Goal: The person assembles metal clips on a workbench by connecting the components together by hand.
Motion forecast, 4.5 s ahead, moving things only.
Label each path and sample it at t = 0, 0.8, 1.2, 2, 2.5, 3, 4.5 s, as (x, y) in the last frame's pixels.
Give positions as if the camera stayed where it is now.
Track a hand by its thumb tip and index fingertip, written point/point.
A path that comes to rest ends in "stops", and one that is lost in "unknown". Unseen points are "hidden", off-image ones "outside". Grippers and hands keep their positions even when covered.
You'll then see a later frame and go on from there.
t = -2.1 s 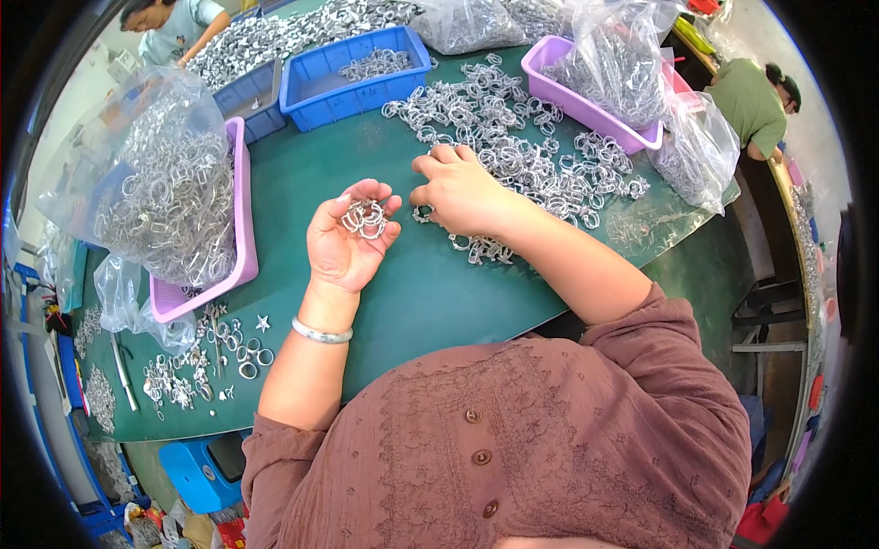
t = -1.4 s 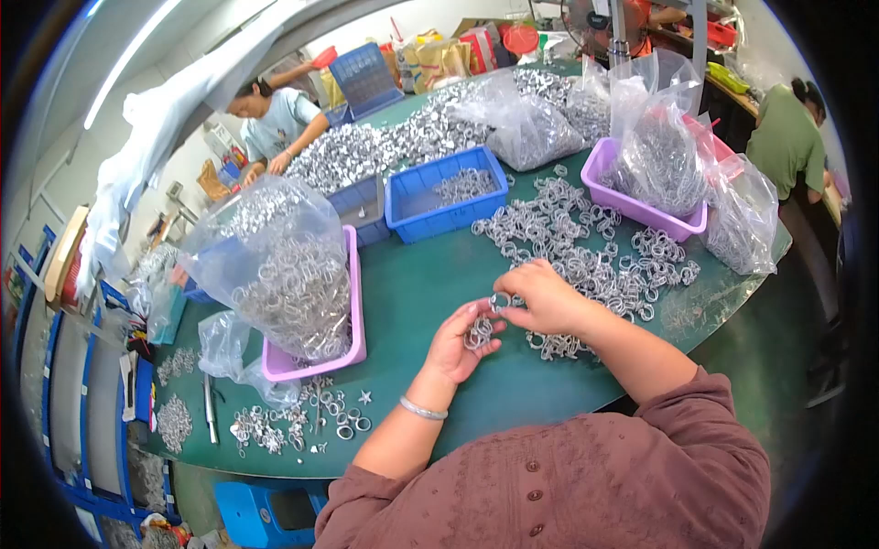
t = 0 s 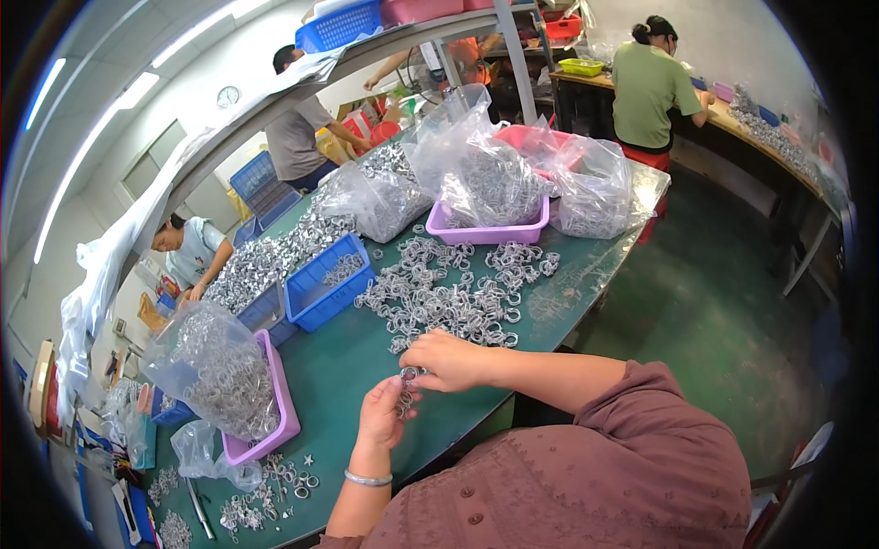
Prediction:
bunch of silver metal ring clips: (405, 401) (446, 412) (456, 409) (383, 386) (362, 396) (353, 389) (362, 393)
silver metal ring clip: (409, 373) (457, 383) (468, 381) (389, 361) (363, 369) (355, 362) (366, 369)
left hand: (397, 379)/(410, 379) (441, 386)/(452, 388) (451, 381)/(462, 385) (378, 363)/(392, 366) (352, 371)/(366, 372) (339, 365)/(357, 363) (355, 371)/(368, 368)
right hand: (418, 386)/(409, 370) (466, 397)/(455, 375) (479, 390)/(469, 372) (408, 365)/(391, 342) (375, 372)/(364, 360) (367, 364)/(356, 355) (376, 372)/(373, 364)

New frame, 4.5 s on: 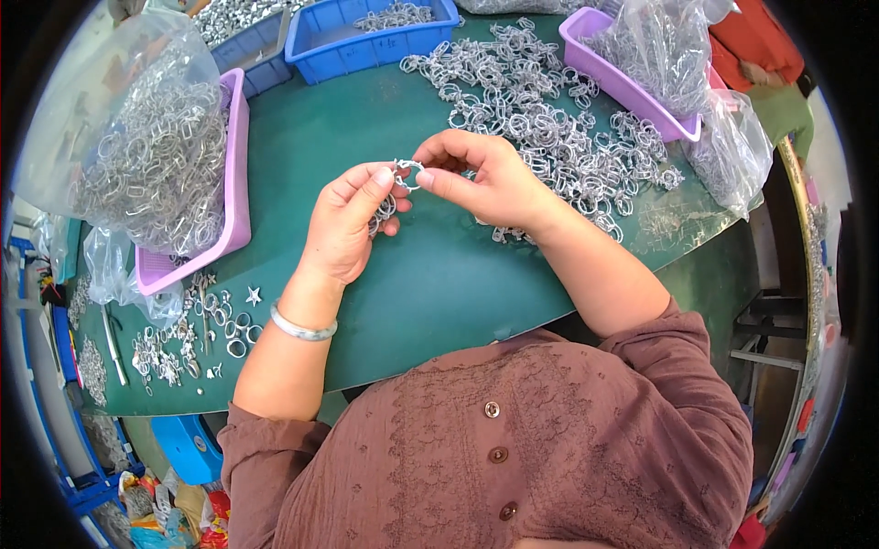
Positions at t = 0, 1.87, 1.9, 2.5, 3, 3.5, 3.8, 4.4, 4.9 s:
bunch of silver metal ring clips: (382, 213) (380, 203) (382, 202) (380, 208) (381, 215) (369, 204) (364, 203) (389, 220) hidden
silver metal ring clip: hidden hidden hidden hidden hidden hidden hidden (405, 153) (415, 182)
left hand: (386, 171)/(405, 172) (368, 170)/(393, 165) (374, 166)/(401, 162) (373, 169)/(406, 154) (369, 169)/(413, 155) (359, 166)/(397, 150) (344, 163)/(391, 153) (393, 171)/(415, 176) (410, 202)/(423, 200)
right hand: (424, 186)/(420, 170) (735, 105)/(737, 94) (728, 102)/(730, 90) (420, 196)/(417, 173) (429, 194)/(422, 179) (465, 135)/(453, 116) (478, 143)/(475, 127) (423, 160)/(417, 157) (426, 191)/(416, 160)

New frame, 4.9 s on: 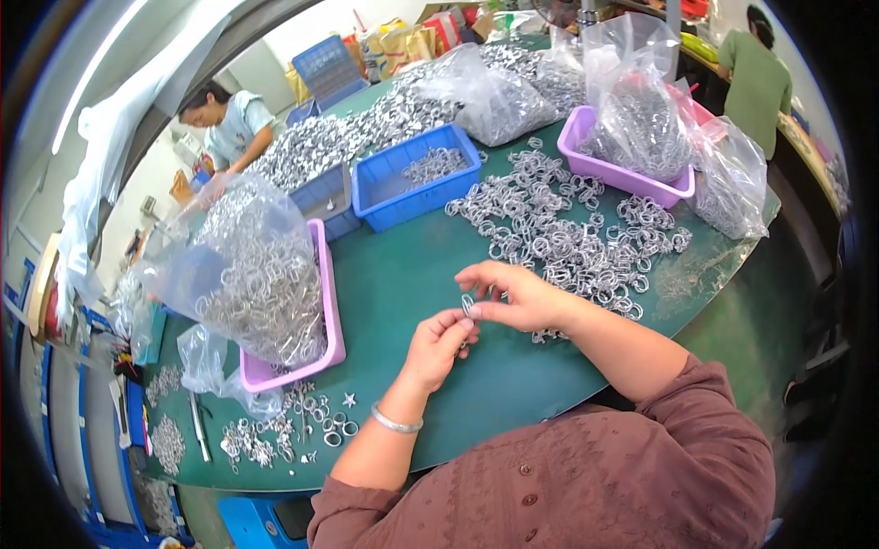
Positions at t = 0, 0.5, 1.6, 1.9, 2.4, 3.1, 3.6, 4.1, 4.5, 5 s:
bunch of silver metal ring clips: hidden hidden (455, 337) (461, 336) (463, 336) (448, 337) (440, 327) (447, 333) stops
silver metal ring clip: (468, 305) (468, 304) (466, 307) (475, 307) (475, 313) (462, 305) (455, 289) (462, 299) stops
left hand: (467, 320)/(477, 317) (468, 319)/(471, 312) (454, 313)/(459, 308) (460, 312)/(466, 304) (462, 311)/(471, 308) (444, 303)/(458, 307) (431, 293)/(452, 295) (441, 298)/(460, 301) stops
right hand: (477, 311)/(466, 288) (472, 310)/(463, 294) (476, 326)/(466, 295) (482, 324)/(472, 297) (487, 326)/(475, 308) (477, 312)/(460, 292) (467, 301)/(452, 279) (473, 310)/(458, 287) (476, 313)/(465, 294) (475, 312)/(467, 294)

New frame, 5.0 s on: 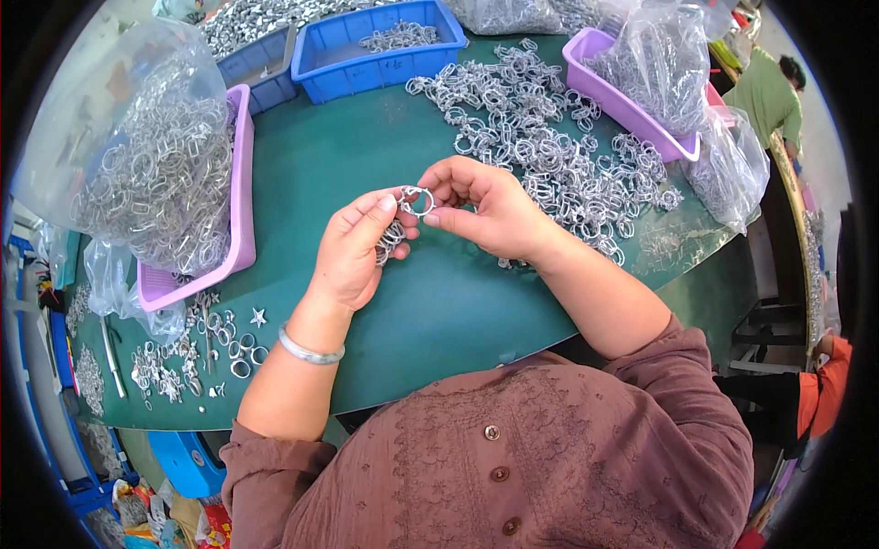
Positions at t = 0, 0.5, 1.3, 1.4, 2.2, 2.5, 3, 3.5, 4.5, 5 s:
bunch of silver metal ring clips: (390, 242) (390, 243) (391, 241) (380, 225) (383, 219) (387, 236) (360, 216) (388, 228) (419, 246) hidden
silver metal ring clip: (416, 202) (416, 203) (416, 199) (416, 200) (416, 195) (404, 188) (364, 182) (400, 191) (430, 206) hidden
left hand: (387, 195)/(412, 194) (386, 195)/(413, 197) (399, 201)/(409, 189) (404, 205)/(409, 191) (410, 213)/(407, 183) (394, 203)/(403, 185) (348, 178)/(371, 160) (366, 165)/(405, 161) (407, 167)/(428, 191) unknown
right hand: (432, 219)/(424, 194) (433, 218)/(424, 195) (435, 207)/(431, 195) (436, 207)/(432, 194) (442, 203)/(432, 156) (441, 201)/(425, 158) (448, 190)/(436, 165) (451, 203)/(443, 172) (478, 214)/(471, 191) (766, 146)/(764, 111)

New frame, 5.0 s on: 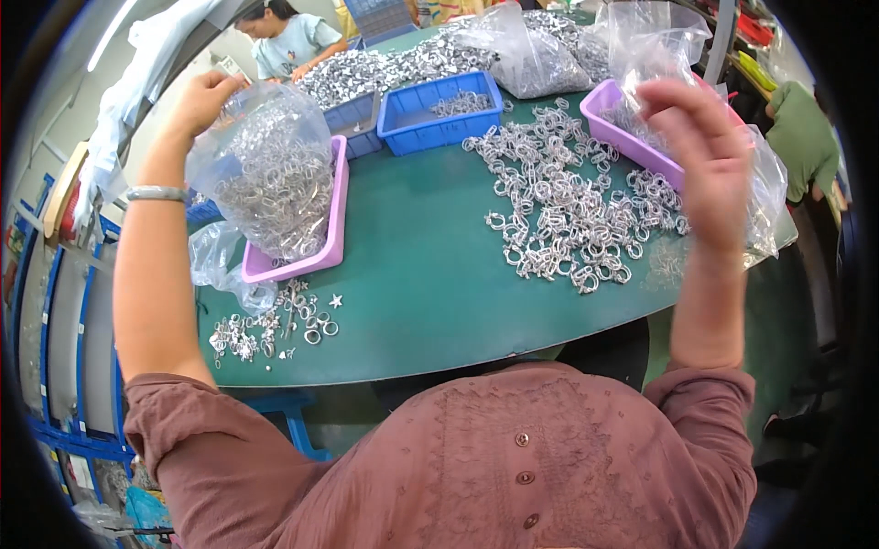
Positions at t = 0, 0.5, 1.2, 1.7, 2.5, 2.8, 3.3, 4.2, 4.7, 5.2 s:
silver metal ring clip: hidden hidden hidden hidden hidden hidden hidden (511, 207) (502, 217) (495, 216)
right hand: (669, 126)/(657, 99) (752, 395)/(736, 389) (685, 414)/(662, 409) (690, 384)/(670, 381) (690, 372)/(673, 368) (711, 165)/(702, 139) (599, 192)/(594, 191) (540, 225)/(539, 218) (531, 232)/(534, 227) (523, 231)/(526, 226)

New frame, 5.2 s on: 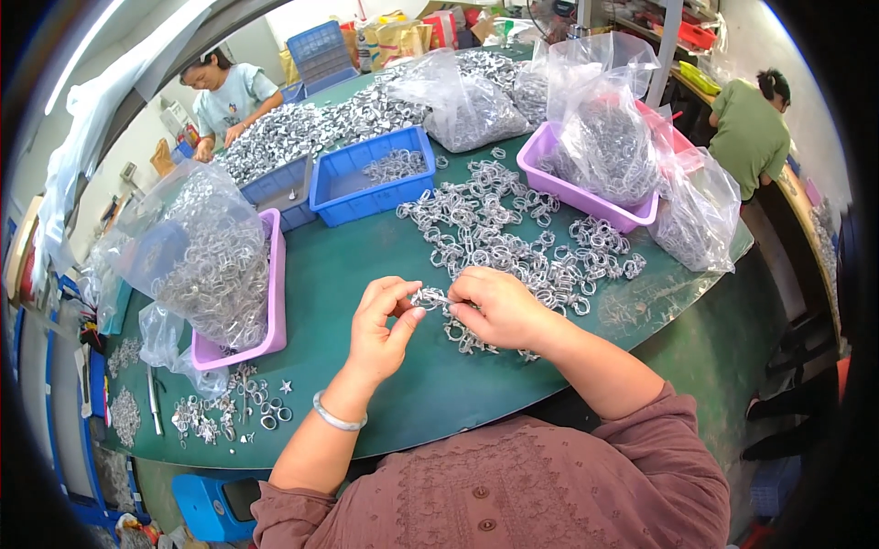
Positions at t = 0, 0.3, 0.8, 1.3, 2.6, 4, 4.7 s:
silver metal ring clip: (429, 298) (434, 303) (434, 300) (431, 299) (388, 334) (422, 330) (412, 328)
curved silver metal strip: (438, 301) hidden hidden hidden (405, 305) (297, 361) (297, 361)
left hand: (418, 311)/(418, 283) (422, 318)/(428, 296) (435, 317)/(425, 291) (427, 315)/(423, 299) (374, 328)/(385, 338) (403, 329)/(420, 334) (390, 329)/(409, 340)
right hand: (458, 310)/(461, 304) (455, 315)/(458, 308) (458, 310)/(462, 305) (459, 312)/(461, 307) (431, 318)/(432, 314) (433, 335)/(426, 326) (424, 327)/(417, 331)

